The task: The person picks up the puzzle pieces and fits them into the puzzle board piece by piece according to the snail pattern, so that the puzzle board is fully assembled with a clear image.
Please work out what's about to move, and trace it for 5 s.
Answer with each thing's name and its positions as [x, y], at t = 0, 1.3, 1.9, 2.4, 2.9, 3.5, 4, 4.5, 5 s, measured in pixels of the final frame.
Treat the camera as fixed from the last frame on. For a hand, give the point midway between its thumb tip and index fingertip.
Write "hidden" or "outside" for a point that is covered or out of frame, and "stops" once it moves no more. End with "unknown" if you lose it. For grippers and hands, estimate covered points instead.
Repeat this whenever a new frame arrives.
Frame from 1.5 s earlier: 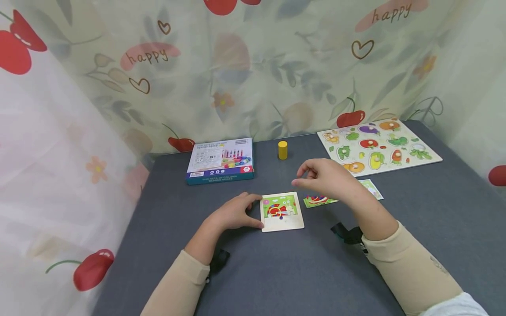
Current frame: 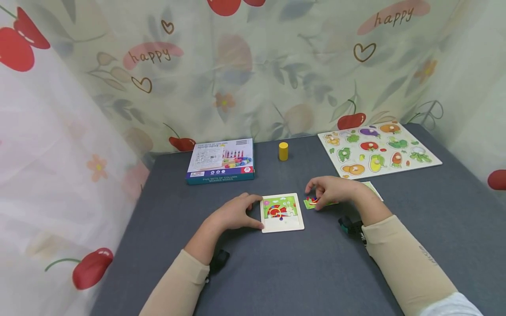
mostly green corner puzzle piece: [310, 204] [309, 195] [309, 179] [301, 177] [284, 189] [271, 210] [271, 214] [270, 219] [270, 222]
right hand: [309, 199] [309, 197] [309, 181] [300, 179] [284, 189] [271, 203] [268, 211] [270, 218] [270, 220]

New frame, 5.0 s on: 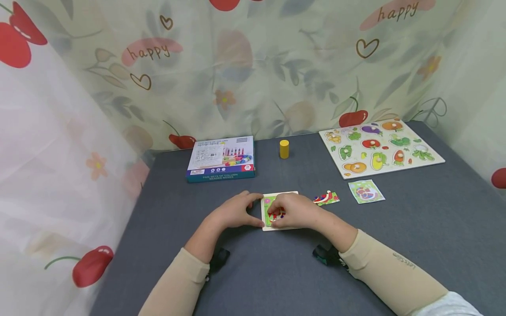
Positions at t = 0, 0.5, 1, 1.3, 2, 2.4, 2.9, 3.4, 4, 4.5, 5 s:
red and blue shell puzzle piece: [322, 199] [322, 199] [322, 199] [322, 199] [322, 199] [322, 199] [322, 199] [322, 199] [320, 199] [319, 197] [321, 185]
right hand: [270, 219] [269, 219] [267, 205] [271, 198] [290, 182] [308, 171] [325, 169] [328, 178] [321, 198] [320, 198] [322, 187]

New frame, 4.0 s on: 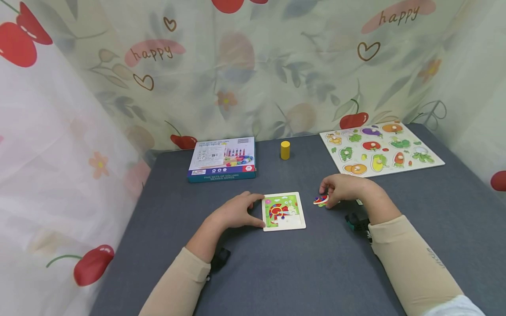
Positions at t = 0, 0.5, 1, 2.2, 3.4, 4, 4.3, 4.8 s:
red and blue shell puzzle piece: [321, 200] [320, 198] [321, 186] [301, 191] [283, 218] stops
right hand: [322, 199] [321, 199] [322, 188] [303, 193] [286, 218] [285, 216] [284, 213] [288, 199]

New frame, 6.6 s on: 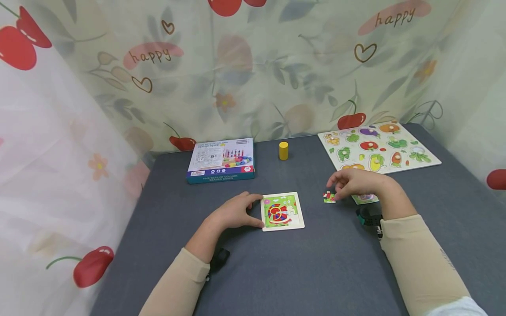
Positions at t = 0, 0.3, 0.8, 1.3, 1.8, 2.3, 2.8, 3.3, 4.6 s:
red and green corner puzzle piece: [330, 197] [329, 197] [328, 195] [323, 183] [316, 178] [303, 190] [292, 210] [294, 217] [293, 218]
right hand: [329, 192] [327, 195] [325, 194] [320, 183] [315, 179] [303, 190] [290, 209] [293, 216] [293, 218]

